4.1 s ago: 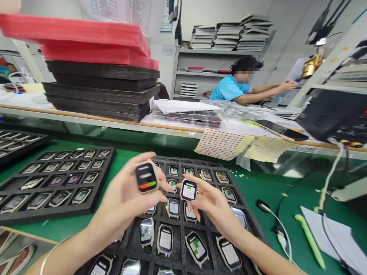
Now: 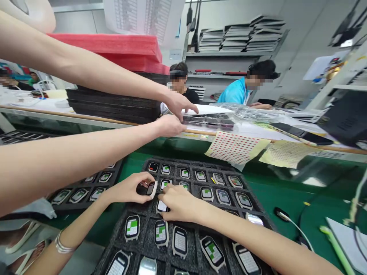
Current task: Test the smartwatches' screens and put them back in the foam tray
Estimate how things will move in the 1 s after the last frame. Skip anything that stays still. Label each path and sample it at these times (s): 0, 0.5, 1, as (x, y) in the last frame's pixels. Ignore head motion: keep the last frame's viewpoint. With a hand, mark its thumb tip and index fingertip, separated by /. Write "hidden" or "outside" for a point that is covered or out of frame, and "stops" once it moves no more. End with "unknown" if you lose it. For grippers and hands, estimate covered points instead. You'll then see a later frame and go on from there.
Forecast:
silver smartwatch: (147, 187) (165, 181) (178, 182)
silver smartwatch: (163, 205) (176, 191) (204, 189)
left hand: (149, 198)/(155, 185) (172, 193)/(169, 174) (184, 192)/(184, 170)
right hand: (163, 214)/(163, 202) (178, 196)/(172, 184) (202, 199)/(198, 178)

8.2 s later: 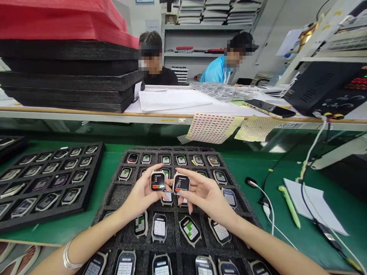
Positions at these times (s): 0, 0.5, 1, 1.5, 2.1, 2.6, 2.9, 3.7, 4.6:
silver smartwatch: (158, 181) (158, 184) (157, 181) (140, 181) (114, 194) (119, 194) (122, 194) stops
silver smartwatch: (181, 183) (184, 188) (182, 186) (170, 180) (142, 194) stops
silver smartwatch: (167, 197) (167, 197) (167, 197) (167, 197) (167, 197) (167, 197) (169, 196) (172, 175) (171, 181)
silver smartwatch: (183, 200) (183, 200) (183, 200) (183, 200) (183, 200) (183, 200) (185, 199) (192, 180) (199, 185)
left hand: (167, 191)/(164, 165) (167, 186)/(166, 166) (167, 192)/(163, 163) (151, 192)/(144, 158) (126, 193)/(131, 183) (153, 198)/(155, 193) (169, 209)/(169, 190) (176, 188)/(176, 168) (173, 182)/(179, 175)
right hand: (182, 192)/(177, 167) (184, 184)/(177, 173) (182, 194)/(177, 170) (168, 192)/(165, 166) (160, 193)/(151, 178) (191, 204)/(184, 194) (188, 207)/(186, 193) (187, 185)/(185, 167) (197, 178)/(192, 173)

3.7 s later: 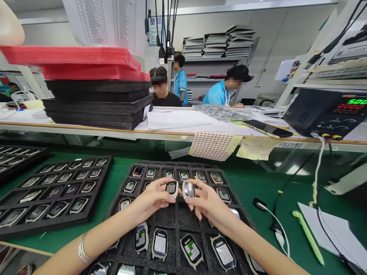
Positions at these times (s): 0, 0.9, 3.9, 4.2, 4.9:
silver smartwatch: (171, 188) (170, 194) hidden hidden (168, 195)
silver smartwatch: (189, 190) (194, 194) (201, 185) (190, 189) (190, 194)
left hand: (175, 200)/(175, 181) (173, 194)/(179, 188) unknown
right hand: (185, 197)/(184, 181) (195, 191)/(190, 187) (203, 199)/(200, 169) (191, 198)/(187, 176) (192, 196)/(186, 183)

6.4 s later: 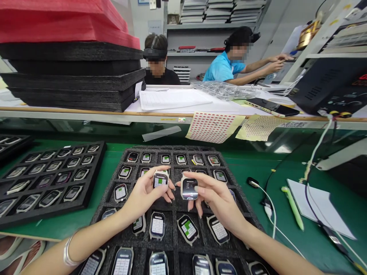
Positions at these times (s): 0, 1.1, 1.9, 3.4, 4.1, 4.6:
silver smartwatch: (161, 181) (160, 180) (161, 184) (166, 194) stops
silver smartwatch: (189, 188) (186, 190) (185, 187) (187, 198) stops
silver smartwatch: (231, 196) (231, 196) (231, 196) (231, 196) (237, 205) (250, 191)
left hand: (169, 184)/(170, 166) (168, 181)/(168, 165) (169, 196)/(166, 169) unknown
right hand: (194, 186)/(184, 173) (189, 198)/(182, 174) (185, 199)/(180, 174) (194, 201)/(182, 180) (240, 219)/(236, 201) (243, 199)/(238, 181)

